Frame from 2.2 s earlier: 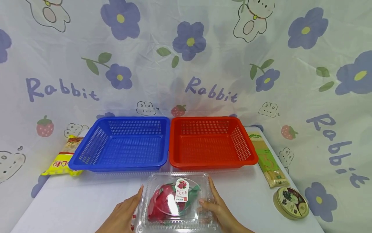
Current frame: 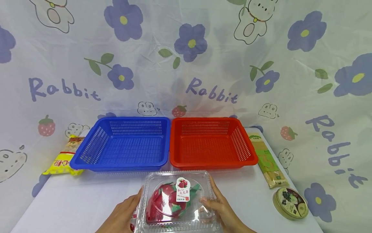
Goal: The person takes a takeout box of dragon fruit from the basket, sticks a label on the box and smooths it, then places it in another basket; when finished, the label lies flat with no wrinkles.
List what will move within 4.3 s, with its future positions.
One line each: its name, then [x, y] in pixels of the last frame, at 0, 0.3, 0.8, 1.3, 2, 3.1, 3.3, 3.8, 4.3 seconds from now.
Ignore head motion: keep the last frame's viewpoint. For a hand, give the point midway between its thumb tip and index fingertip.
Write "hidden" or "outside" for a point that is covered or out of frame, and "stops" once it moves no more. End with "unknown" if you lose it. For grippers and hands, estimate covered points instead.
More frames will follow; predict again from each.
clear plastic takeout box of dragon fruit: [178, 203] [179, 202] [180, 201] [181, 199] [182, 195] [185, 187] [185, 186] [186, 185] [187, 183]
right hand: [205, 187] [205, 186] [208, 185] [209, 183] [211, 178] [214, 171] [213, 171] [214, 168] [215, 167]

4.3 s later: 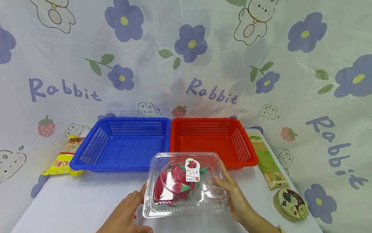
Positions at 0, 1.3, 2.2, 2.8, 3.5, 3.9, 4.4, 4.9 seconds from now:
clear plastic takeout box of dragon fruit: [187, 184] [190, 173] [190, 168] [190, 163] [190, 161] [191, 159] [192, 157] [195, 155]
right hand: [215, 167] [218, 161] [218, 157] [216, 153] [216, 151] [217, 149] [218, 148] [220, 146]

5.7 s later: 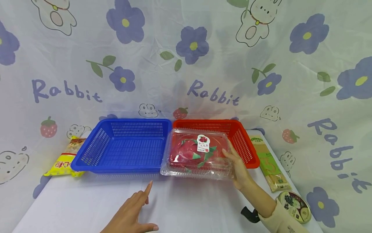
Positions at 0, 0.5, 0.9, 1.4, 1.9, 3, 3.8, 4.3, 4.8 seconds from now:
left hand: [151, 207] [152, 206] [155, 203] [155, 196] [157, 192] [160, 183] [161, 182] stops

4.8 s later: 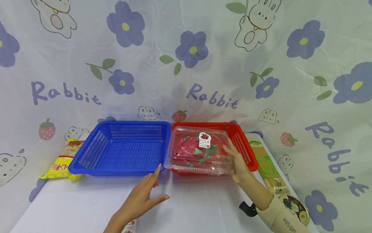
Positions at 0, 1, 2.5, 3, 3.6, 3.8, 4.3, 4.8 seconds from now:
clear plastic takeout box of dragon fruit: [199, 151] [200, 151] [203, 147] stops
left hand: [161, 182] [166, 179] [171, 179] [172, 178] stops

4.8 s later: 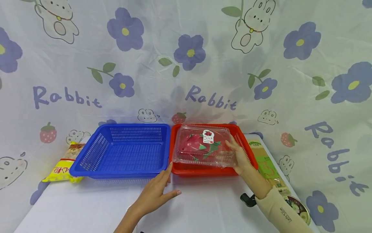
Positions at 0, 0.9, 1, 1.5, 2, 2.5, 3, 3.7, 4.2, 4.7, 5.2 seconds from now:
left hand: [173, 178] [174, 177] [174, 177] [175, 178] [173, 172] [173, 170] [174, 168] stops

